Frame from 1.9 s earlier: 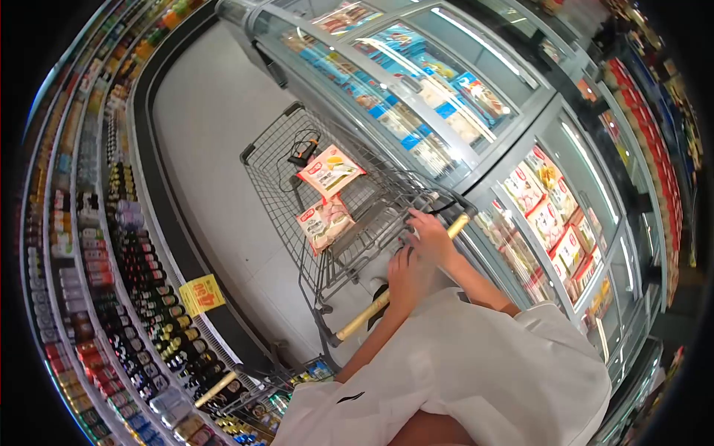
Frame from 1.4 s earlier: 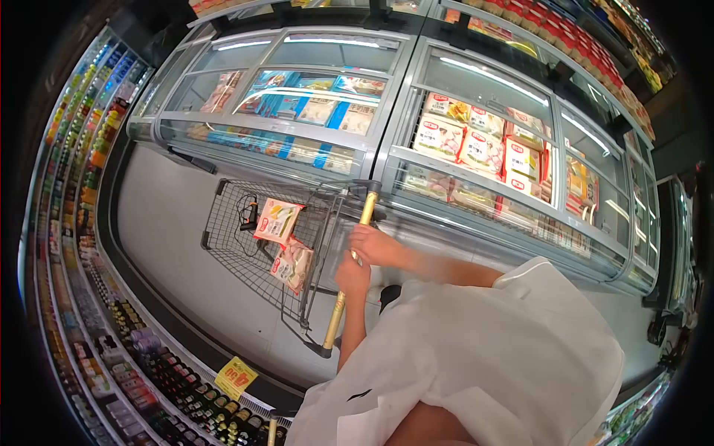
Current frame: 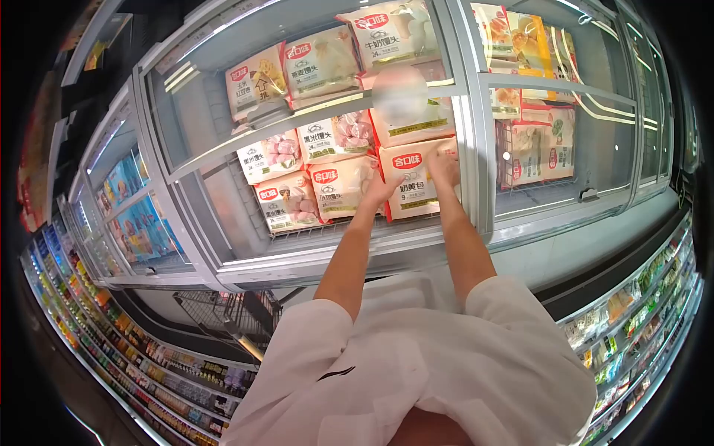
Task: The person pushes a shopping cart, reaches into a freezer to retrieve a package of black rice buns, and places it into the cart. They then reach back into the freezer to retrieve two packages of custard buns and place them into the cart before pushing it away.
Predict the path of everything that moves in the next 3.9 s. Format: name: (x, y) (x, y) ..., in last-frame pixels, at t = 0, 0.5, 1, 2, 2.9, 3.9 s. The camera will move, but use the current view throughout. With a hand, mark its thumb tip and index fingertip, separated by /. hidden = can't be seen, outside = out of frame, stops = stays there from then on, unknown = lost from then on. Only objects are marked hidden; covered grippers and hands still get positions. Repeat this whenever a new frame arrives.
custard bun package: (418, 178) (383, 174) (316, 266) (284, 386) (230, 329) (219, 288)
left hand: (406, 180)/(394, 167) (361, 170)/(356, 167) (259, 288)/(278, 272) (292, 403)/(292, 398) (241, 344)/(240, 343) (231, 301)/(228, 302)
right hand: (433, 147)/(451, 158) (404, 153)/(428, 151) (328, 266)/(327, 241) (275, 397)/(267, 387) (219, 328)/(214, 323) (222, 288)/(218, 290)

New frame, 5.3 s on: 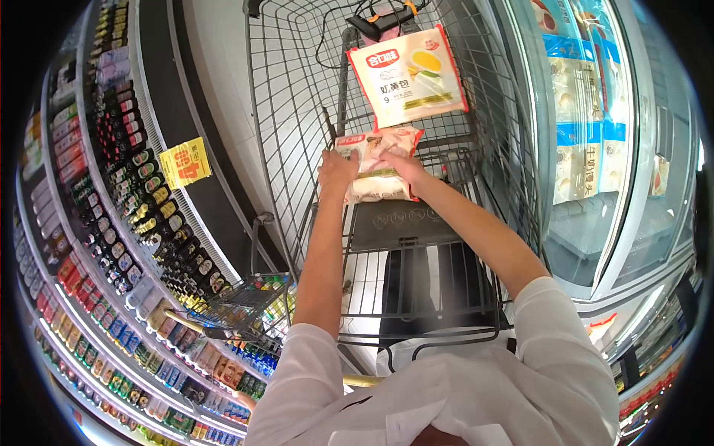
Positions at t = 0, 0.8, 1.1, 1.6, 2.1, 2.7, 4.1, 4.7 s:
wire shopping cart with yellow handle: (390, 178) (390, 178) (390, 178) (393, 201) (395, 175) (390, 164) stops
black rice bun package: (377, 164) (400, 74) (411, 83) stops
custard bun package: hidden hidden hidden (567, 338) (567, 338) (567, 338) (574, 340) (541, 393)
left hand: (356, 153)/(333, 150) (396, 138)/(389, 117) (431, 350)/(421, 333) (439, 392)/(437, 386) (446, 386)/(446, 376) (540, 410)/(539, 404) (575, 360)/(575, 348) (513, 422)/(514, 408)
right hand: (382, 157)/(383, 161) (439, 116)/(451, 93) (444, 285)/(450, 268) (440, 405)/(450, 404) (474, 415)/(476, 412) (546, 388)/(544, 384) (564, 357)/(556, 353) (551, 417)/(549, 407)

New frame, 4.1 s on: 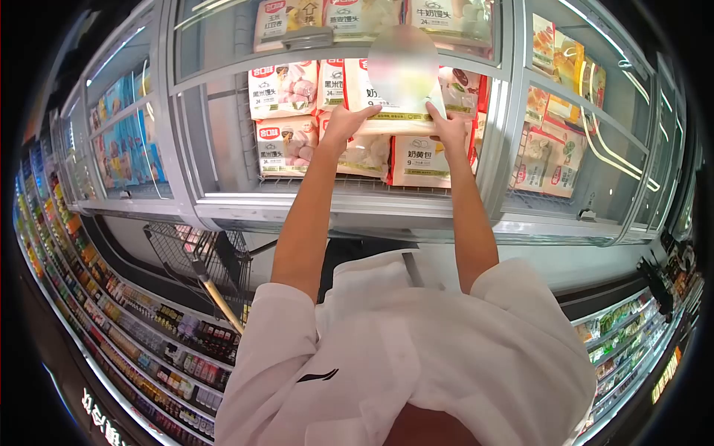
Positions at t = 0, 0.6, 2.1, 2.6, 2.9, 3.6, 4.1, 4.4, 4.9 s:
wire shopping cart with yellow handle: (203, 262) (203, 262) (203, 262) (203, 262) (203, 262) (214, 275) (216, 277) (217, 280) (221, 284)
custard bun package: (393, 91) (240, 274) (191, 240) (202, 244) stops
sliding glass freezer lid: (335, 25) (335, 25) (335, 25) (335, 25) (335, 25) (335, 25) (335, 25) (335, 25) outside
left hand: (381, 109)/(371, 106) (243, 314)/(244, 300) (201, 261)/(199, 260) (210, 266)/(216, 266) (203, 319)/(202, 316) (234, 332)/(231, 328) (237, 334)/(235, 333) (232, 311)/(239, 310) (225, 314)/(236, 309)
right hand: (433, 107)/(440, 118) (243, 284)/(252, 271) (189, 235)/(185, 229) (210, 246)/(212, 242) (212, 304)/(211, 298) (239, 332)/(238, 326) (287, 317)/(278, 312) (401, 228)/(408, 221) (445, 96)/(471, 68)

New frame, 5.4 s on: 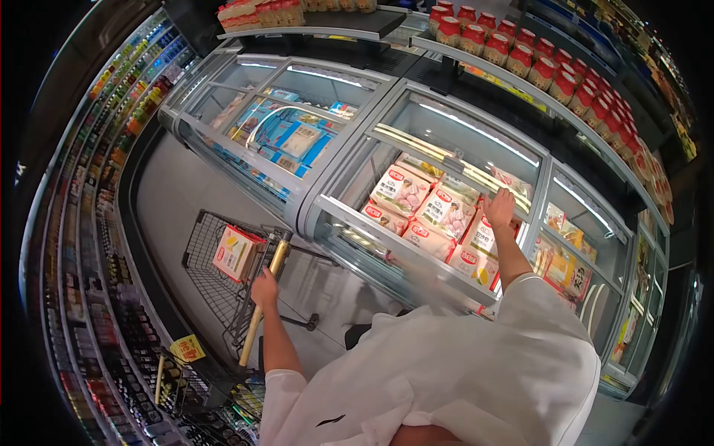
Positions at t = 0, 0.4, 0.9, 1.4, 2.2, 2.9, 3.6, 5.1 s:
wire shopping cart with yellow handle: (231, 273) (233, 273) (237, 271) (240, 271) (234, 274) (224, 268) (202, 246) (162, 198)
sliding glass freezer lid: (463, 145) (464, 150) (470, 152) (441, 185) (432, 187) (432, 187) (432, 187) hidden
left hand: (265, 267)/(268, 279) (264, 267)/(267, 279) (264, 269)/(268, 281) (263, 269)/(267, 282) (235, 349)/(239, 355) (209, 333)/(215, 343) (175, 298)/(178, 307) (133, 227)/(135, 233)
right hand: (487, 195)/(499, 193) (451, 179)/(467, 165) (449, 170)/(451, 162) (426, 213)/(433, 216) (315, 246)/(316, 236) (252, 257)/(253, 234) (215, 228)/(226, 220) (162, 175)/(168, 172)

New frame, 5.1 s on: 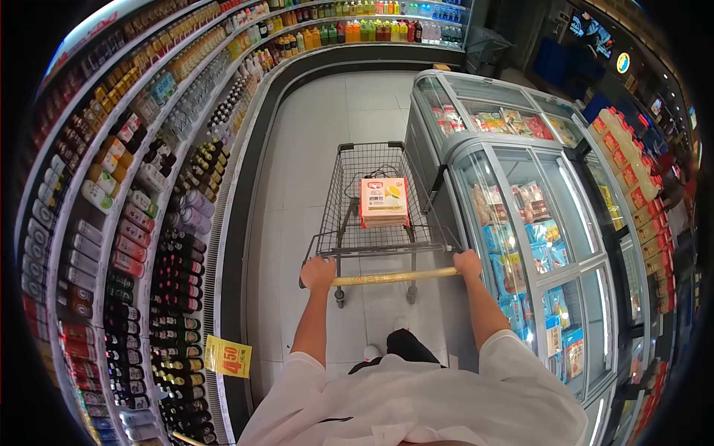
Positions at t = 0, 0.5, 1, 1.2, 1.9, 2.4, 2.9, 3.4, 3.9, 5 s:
wire shopping cart with yellow handle: (379, 214) (379, 155) (376, 111) (372, 99) (362, 71) (365, 59) (368, 50) (374, 45) (394, 46) (448, 48)
left hand: (329, 257)/(322, 265) (336, 190)/(329, 201) (340, 138)/(335, 145) (337, 120)/(333, 128) (331, 83)/(328, 87) (336, 67)/(331, 68) (340, 55)/(337, 56) (352, 46)/(349, 48) (371, 42)/(369, 42) (426, 44)/(424, 42)
right hand: (459, 256)/(466, 258) (448, 192)/(455, 196) (436, 138)/(442, 142) (428, 123)/(434, 127) (403, 91)/(407, 92) (399, 77)/(402, 79) (390, 64)/(396, 67) (384, 56)/(392, 57) (397, 60)/(402, 62) (452, 58)/(456, 58)

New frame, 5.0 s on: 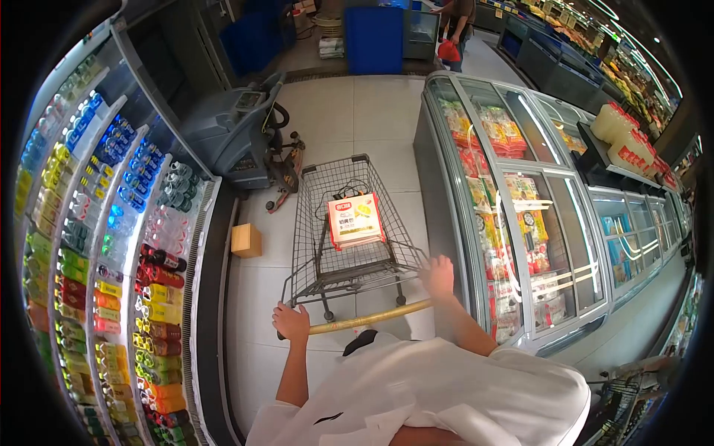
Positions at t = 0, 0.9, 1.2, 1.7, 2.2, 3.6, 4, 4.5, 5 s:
wire shopping cart with yellow handle: (348, 240) (363, 112) (364, 96) (363, 71) (372, 58) (419, 35) (440, 38) (460, 38) (475, 41)
left hand: (299, 307)/(283, 307) (323, 139)/(311, 139) (326, 115)/(315, 115) (329, 87)/(320, 84) (331, 69)/(325, 65) (387, 31)/(385, 30) (412, 29)/(410, 28) (433, 31)/(432, 29) (453, 33)/(452, 32)
right hand: (425, 274)/(431, 262) (416, 136)/(425, 141) (410, 114)/(417, 119) (401, 91)/(406, 96) (397, 76)/(403, 79) (422, 47)/(425, 47) (445, 55)/(447, 57) (466, 50)/(466, 52) (479, 54)/(478, 56)

